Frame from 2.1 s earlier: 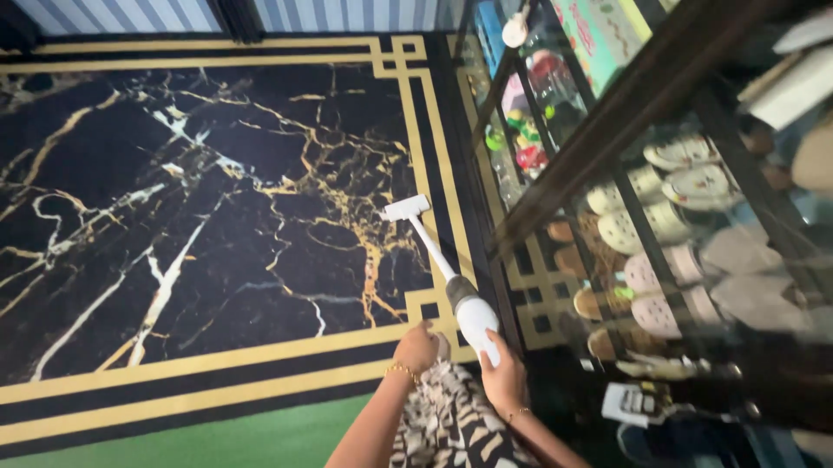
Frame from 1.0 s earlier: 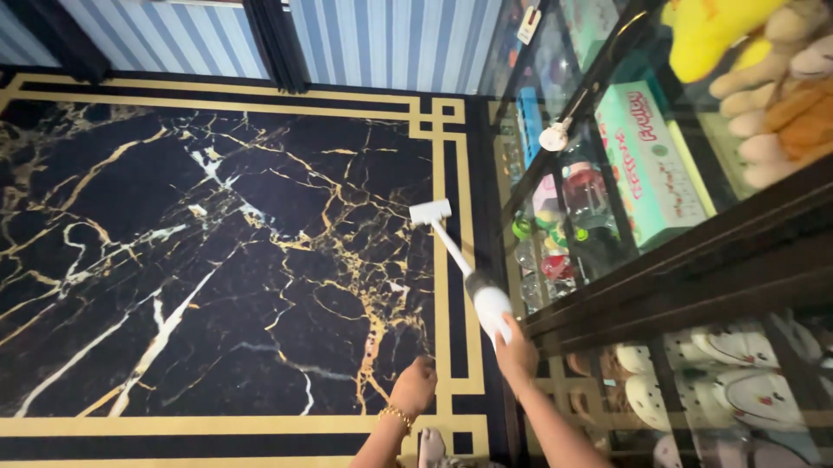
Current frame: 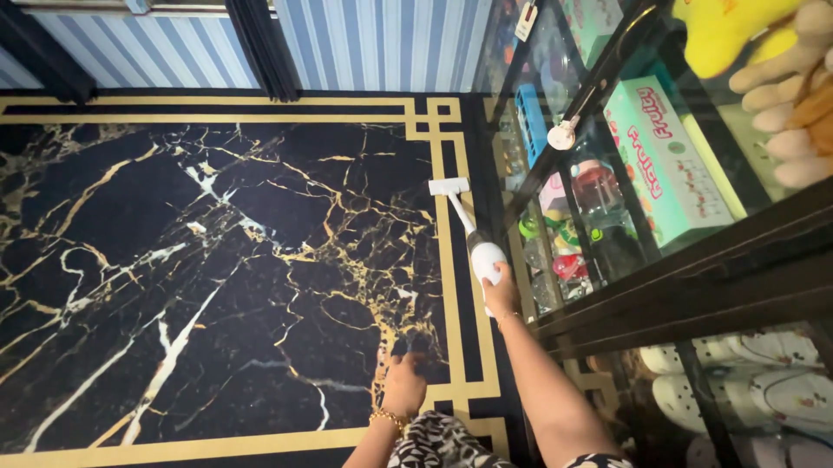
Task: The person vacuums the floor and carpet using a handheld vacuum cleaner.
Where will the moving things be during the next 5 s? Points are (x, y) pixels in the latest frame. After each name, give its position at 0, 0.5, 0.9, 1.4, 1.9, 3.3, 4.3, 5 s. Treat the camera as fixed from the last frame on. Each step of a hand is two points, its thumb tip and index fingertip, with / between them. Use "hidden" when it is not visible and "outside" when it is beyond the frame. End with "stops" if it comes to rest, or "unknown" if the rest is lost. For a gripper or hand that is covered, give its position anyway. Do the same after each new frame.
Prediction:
white handheld stick vacuum cleaner: (478, 242) (479, 336) (479, 275) (479, 177) (455, 250) (419, 196) (417, 184) (439, 151)
left hand: (415, 377)/(421, 356) (463, 367)/(464, 353) (468, 331)/(473, 325) (453, 289)/(458, 288) (462, 307)/(460, 296) (414, 277)/(409, 272) (420, 286)/(419, 282) (417, 242)/(413, 240)
right hand: (484, 280)/(496, 265) (494, 402)/(505, 370) (491, 336)/(500, 314) (489, 215)/(498, 195) (481, 309)/(482, 275) (440, 237)/(443, 214) (426, 236)/(426, 212) (456, 193)/(453, 172)

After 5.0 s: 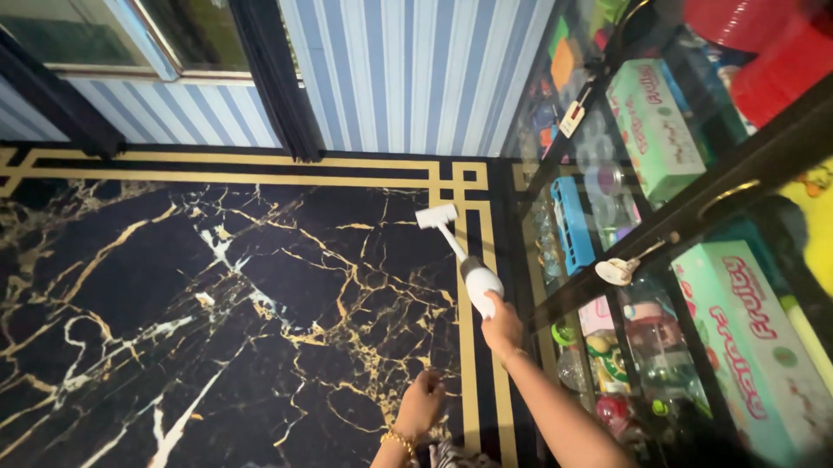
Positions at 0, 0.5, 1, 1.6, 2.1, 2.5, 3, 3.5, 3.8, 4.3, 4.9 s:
white handheld stick vacuum cleaner: (471, 266) (492, 297) (492, 196) (512, 215) (529, 230) (510, 179) (483, 219) (453, 236) (445, 194) (434, 183) (411, 261)
left hand: (441, 384)/(437, 375) (477, 354)/(473, 343) (463, 292)/(461, 291) (491, 279)/(488, 275) (509, 289)/(506, 286) (475, 296)/(473, 291) (469, 290)/(470, 285) (454, 303)/(454, 300) (444, 303)/(442, 297) (429, 305)/(426, 301) (409, 318)/(402, 307)
right hand: (488, 317)/(486, 293) (498, 359)/(507, 333) (496, 236)/(504, 217) (522, 260)/(527, 240) (534, 269)/(545, 252) (515, 211)/(524, 199) (486, 259)/(496, 243) (461, 283)/(470, 265) (452, 232)/(461, 217) (439, 216)/(447, 203) (427, 316)/(439, 286)

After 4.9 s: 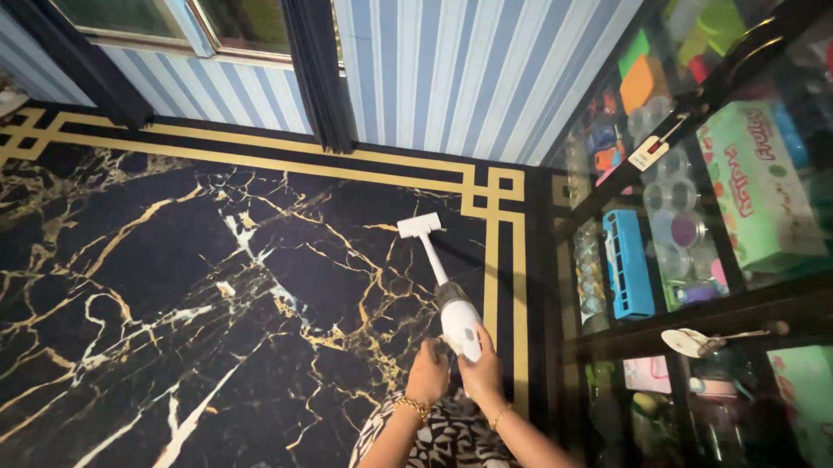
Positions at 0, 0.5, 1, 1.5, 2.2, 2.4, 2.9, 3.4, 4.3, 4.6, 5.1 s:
white handheld stick vacuum cleaner: (449, 294) (428, 208) (436, 215) (427, 270) (387, 184) (396, 197) (441, 252) (426, 204) (480, 261) (471, 228) (484, 209)
left hand: (442, 355)/(435, 340) (420, 325)/(414, 314) (422, 307)/(415, 301) (423, 307)/(421, 297) (384, 311)/(378, 302) (381, 308)/(379, 300) (435, 298)/(435, 291) (417, 309)/(415, 301) (457, 320)/(455, 314) (449, 315)/(447, 310) (444, 301)/(442, 297)
right hand: (461, 355)/(477, 325) (432, 245)/(446, 226) (443, 258)/(455, 238) (446, 333)/(455, 298) (394, 225)/(405, 202) (404, 239)/(415, 215) (447, 300)/(463, 278) (426, 245)/(438, 229) (491, 310)/(501, 295) (472, 272)/(480, 264) (491, 240)/(499, 233)

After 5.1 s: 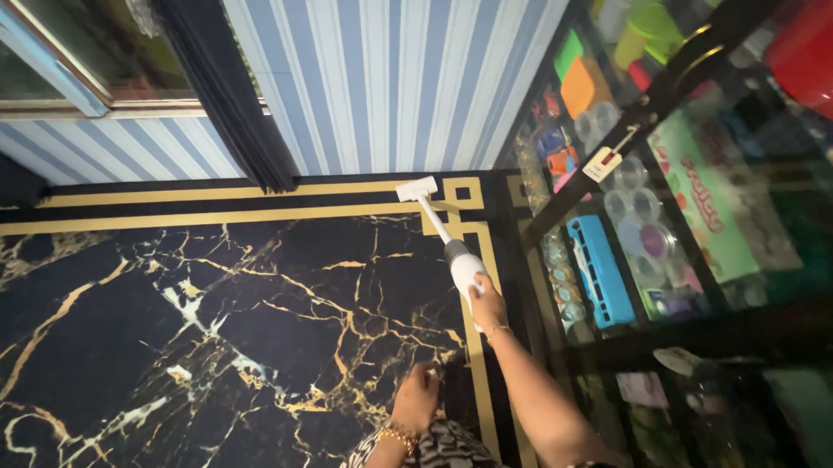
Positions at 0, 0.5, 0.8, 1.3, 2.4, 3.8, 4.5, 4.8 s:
white handheld stick vacuum cleaner: (456, 251) (493, 320) (483, 281) (481, 236) (509, 243) (482, 244) (445, 307) (438, 294)
left hand: (433, 376)/(430, 368) (491, 387)/(486, 376) (481, 375)/(477, 365) (453, 366)/(450, 361) (476, 358)/(471, 353) (452, 361)/(445, 353) (450, 371)/(449, 362) (440, 368)/(440, 359)
right hand: (469, 285)/(476, 275) (507, 382)/(518, 360) (493, 333)/(503, 315) (490, 275)/(500, 261) (517, 283)/(527, 270) (493, 292)/(498, 271) (467, 378)/(468, 347) (456, 357)/(459, 331)

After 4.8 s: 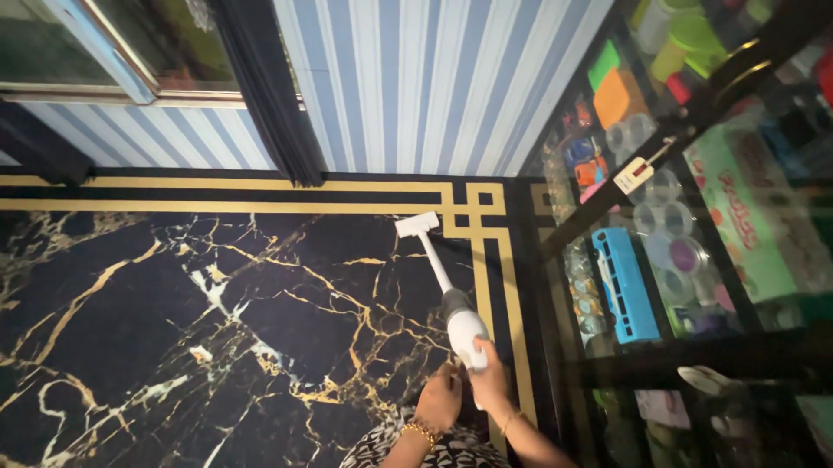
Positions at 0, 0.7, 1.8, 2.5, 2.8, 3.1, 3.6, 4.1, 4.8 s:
white handheld stick vacuum cleaner: (456, 303) (430, 259) (383, 240) (383, 348) (364, 306) (333, 243) (346, 261) (304, 227) (339, 286)
left hand: (455, 378)/(455, 369) (424, 381)/(422, 373) (393, 378)/(385, 366) (377, 382)/(365, 362) (368, 387)/(358, 367) (354, 363)/(344, 349) (366, 322)/(359, 307) (342, 321)/(332, 310) (360, 312)/(351, 301)
right hand: (470, 368)/(475, 342) (439, 308)/(444, 288) (400, 286)/(402, 266) (420, 410)/(415, 371) (393, 358)/(392, 326) (357, 285)/(356, 258) (377, 304)/(375, 276) (331, 259)/(328, 234) (389, 330)/(378, 295)

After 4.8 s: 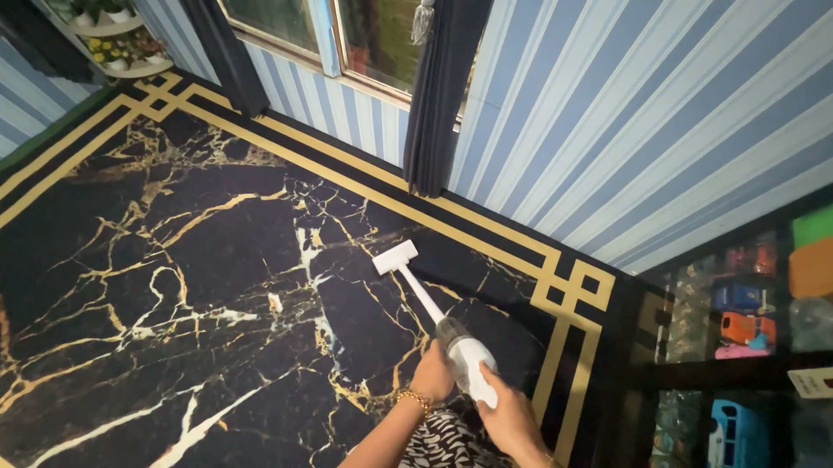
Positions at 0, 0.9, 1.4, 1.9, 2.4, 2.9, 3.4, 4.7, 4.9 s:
white handheld stick vacuum cleaner: (450, 331) (431, 302) (429, 327) (389, 254) (436, 331) (430, 265) (449, 285) (491, 280) (510, 327)
left hand: (449, 360)/(445, 344) (428, 365)/(424, 348) (433, 380)/(429, 362) (409, 352)/(404, 337) (428, 359)/(424, 343) (425, 376)/(422, 359) (447, 364)/(442, 350) (469, 397)/(465, 377) (489, 405)/(486, 388)
right hand: (480, 402)/(483, 361) (459, 359)/(461, 326) (461, 390)/(463, 356) (411, 298)/(413, 273) (468, 393)/(473, 356) (451, 310)/(455, 284) (461, 335)/(472, 311) (502, 329)/(510, 303) (524, 387)/(537, 358)

